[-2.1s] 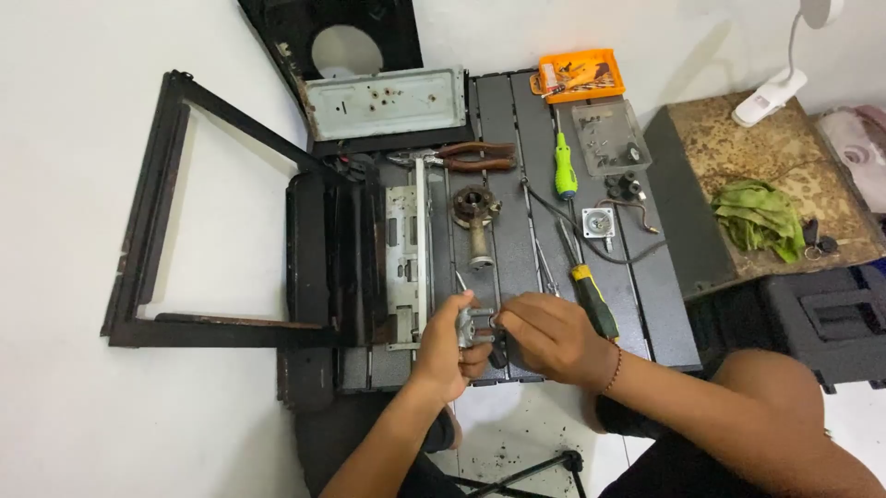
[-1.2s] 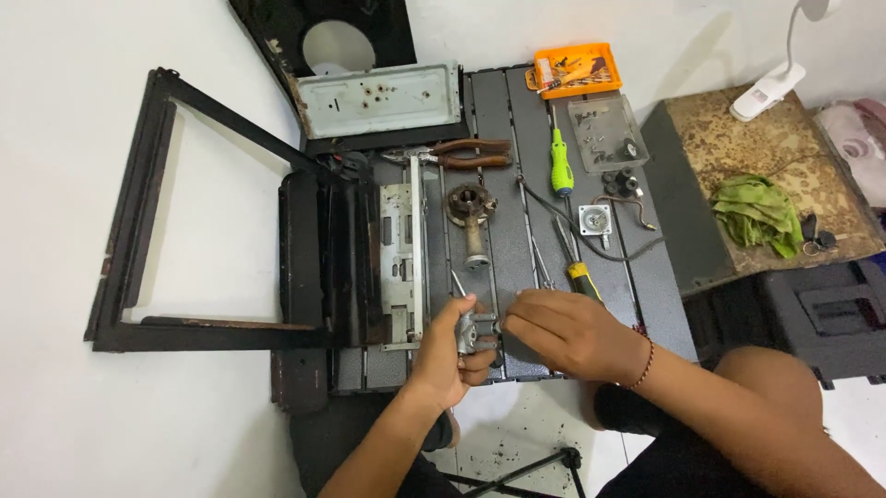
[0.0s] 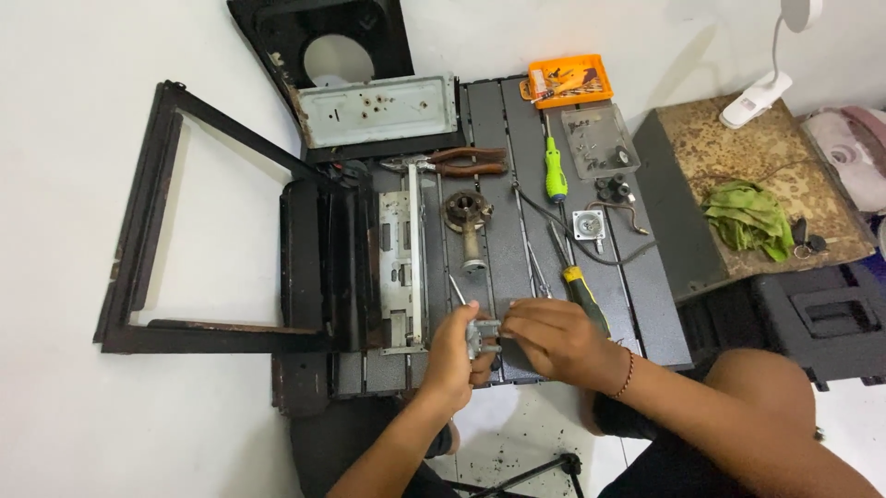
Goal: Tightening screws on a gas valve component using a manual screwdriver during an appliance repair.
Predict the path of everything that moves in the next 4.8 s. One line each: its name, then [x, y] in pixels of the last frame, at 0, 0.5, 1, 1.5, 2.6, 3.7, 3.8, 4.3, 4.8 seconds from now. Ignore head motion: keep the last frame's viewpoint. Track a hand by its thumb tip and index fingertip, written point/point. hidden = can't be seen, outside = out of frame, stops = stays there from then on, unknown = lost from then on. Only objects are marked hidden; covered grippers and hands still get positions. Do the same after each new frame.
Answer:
left hand: [476, 302]/[489, 322] [477, 307]/[486, 327] [472, 321]/[477, 340] [486, 342]/[492, 339] [438, 302]/[493, 329] [460, 313]/[491, 331] [443, 306]/[483, 328] [437, 297]/[483, 318] [437, 298]/[484, 320]

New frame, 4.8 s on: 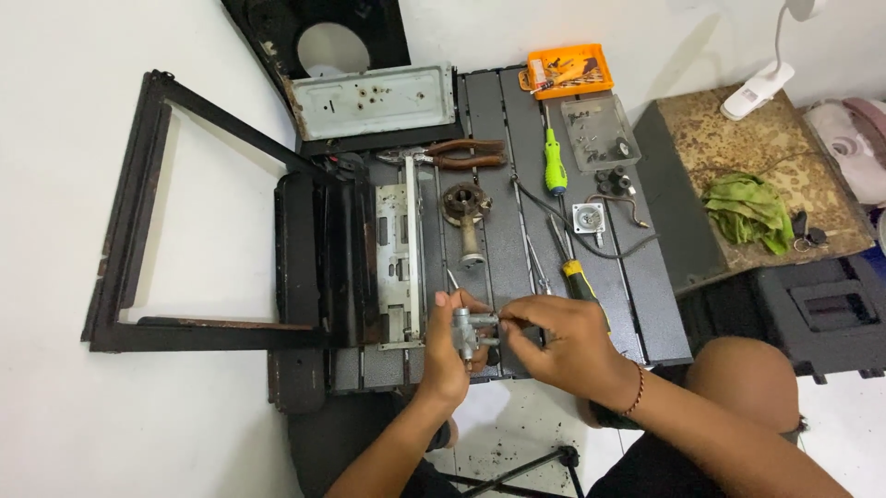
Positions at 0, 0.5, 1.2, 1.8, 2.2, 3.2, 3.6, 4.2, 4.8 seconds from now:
left hand: [434, 293]/[482, 314] [435, 293]/[483, 315] [444, 283]/[485, 315] [445, 285]/[485, 318] [450, 295]/[488, 323] stops

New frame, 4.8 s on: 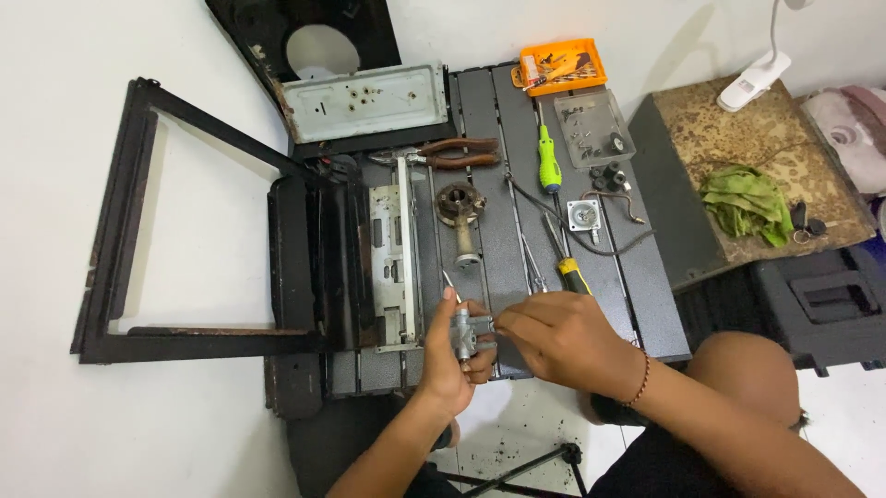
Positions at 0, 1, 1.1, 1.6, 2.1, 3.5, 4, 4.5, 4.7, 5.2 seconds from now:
silver gas valve body: [467, 332] [474, 340] [472, 341] [476, 345] [475, 370] [468, 348] [471, 340] [467, 335] [455, 335] [464, 340]
left hand: [446, 292]/[480, 320] [449, 299]/[480, 326] [445, 303]/[476, 320] [458, 304]/[482, 330] [484, 404]/[486, 349] [453, 306]/[485, 330] [459, 290]/[481, 332] [452, 291]/[473, 328] [426, 292]/[462, 325] [429, 305]/[467, 319]
right hand: [508, 325]/[500, 325] [516, 332]/[499, 325] [506, 331]/[497, 323] [508, 337]/[500, 333] [497, 348]/[499, 348] [524, 337]/[499, 335] [511, 358]/[499, 353] [495, 338]/[485, 336] [487, 329]/[473, 323] [494, 325]/[474, 324]

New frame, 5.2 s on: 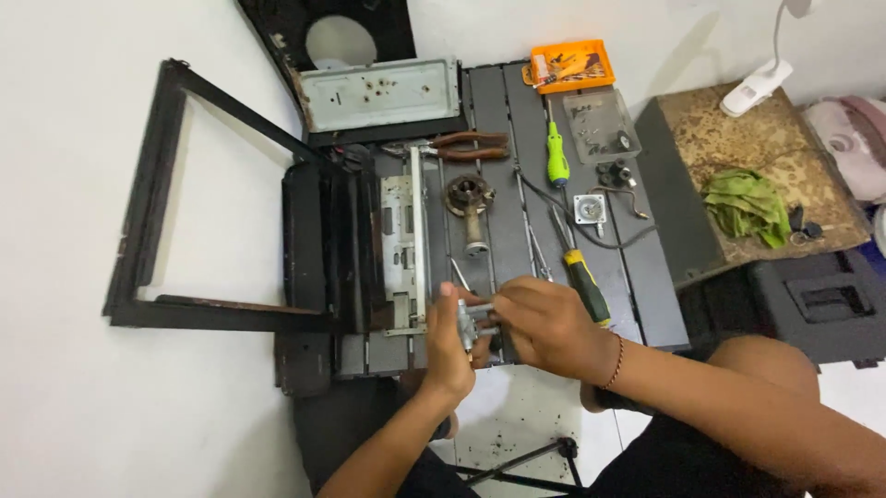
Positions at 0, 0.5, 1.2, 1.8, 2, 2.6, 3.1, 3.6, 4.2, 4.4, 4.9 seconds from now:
silver gas valve body: [472, 324] [478, 346] [494, 321] [513, 318] [511, 320] [521, 340] [525, 337] [513, 336] [507, 332] stops
small dark metal tool: hidden [531, 326] [554, 297] [572, 306] [569, 310] [566, 325] [570, 319] [562, 314] [553, 308] [522, 302] hidden
left hand: [440, 289]/[475, 304] [498, 381]/[485, 323] [520, 344]/[501, 299] [513, 314]/[519, 279] [505, 318]/[517, 286] [525, 317]/[523, 317] [530, 315]/[536, 304] [516, 318]/[518, 311] [514, 318]/[516, 304] [514, 314]/[509, 301] [516, 323]/[507, 298]
right hand: [504, 307]/[484, 306] [494, 317]/[497, 324] [516, 296]/[513, 294] [539, 304]/[536, 301] [534, 307]/[533, 302] [537, 318]/[528, 314] [535, 323]/[527, 313] [528, 312]/[510, 295] [520, 314]/[510, 310] [520, 312]/[510, 314] [522, 319]/[501, 313]

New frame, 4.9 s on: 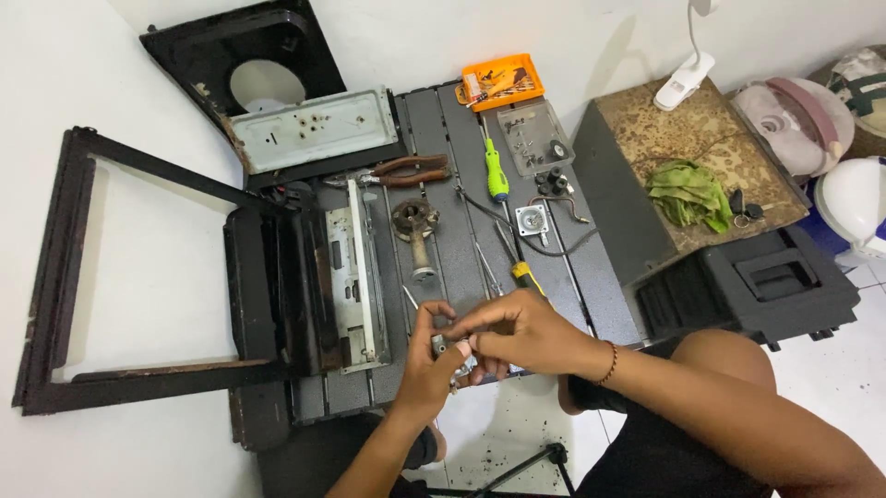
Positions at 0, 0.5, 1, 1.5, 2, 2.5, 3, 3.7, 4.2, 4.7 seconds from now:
silver gas valve body: [455, 356] [452, 359] [454, 343] [451, 329] [449, 333] [446, 335] [445, 333] [448, 342] stops
right hand: [464, 343]/[445, 340] [472, 343]/[448, 341] [478, 324]/[456, 326] [472, 320]/[451, 315] [476, 326]/[450, 320] [465, 330]/[452, 330] [462, 335]/[451, 328] [476, 341]/[447, 336] [479, 342]/[456, 337] [470, 347]/[456, 340]

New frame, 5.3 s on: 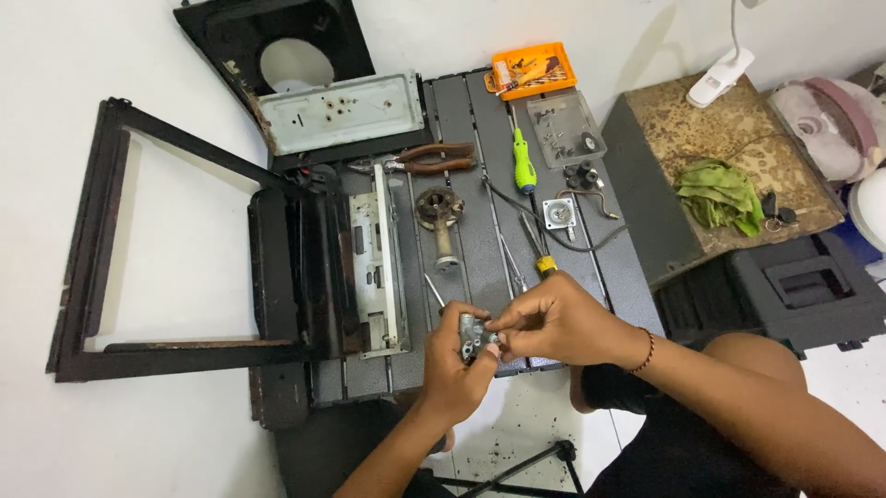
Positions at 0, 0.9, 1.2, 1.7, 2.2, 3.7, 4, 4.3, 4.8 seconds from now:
silver gas valve body: [475, 338] [471, 348] [472, 345] [469, 338] [463, 331] [452, 325] stops
slim silver screwdriver: [514, 267] [514, 267] [514, 267] [514, 267] [514, 267] [508, 275] [521, 313] [516, 324] [511, 328]
left hand: [492, 342]/[486, 325] [489, 360]/[483, 345] [488, 358]/[485, 342] [485, 355]/[489, 335] [470, 338]/[478, 325] [462, 337]/[468, 318] [462, 334]/[468, 315] [466, 337]/[471, 317] [467, 342]/[470, 322]
right hand: [497, 348]/[487, 337] [490, 361]/[488, 353] [489, 361]/[490, 352] [513, 342]/[509, 349] [514, 315]/[491, 316] [531, 282]/[500, 268] [541, 315]/[515, 309] [538, 326]/[518, 325] [540, 338]/[516, 331]

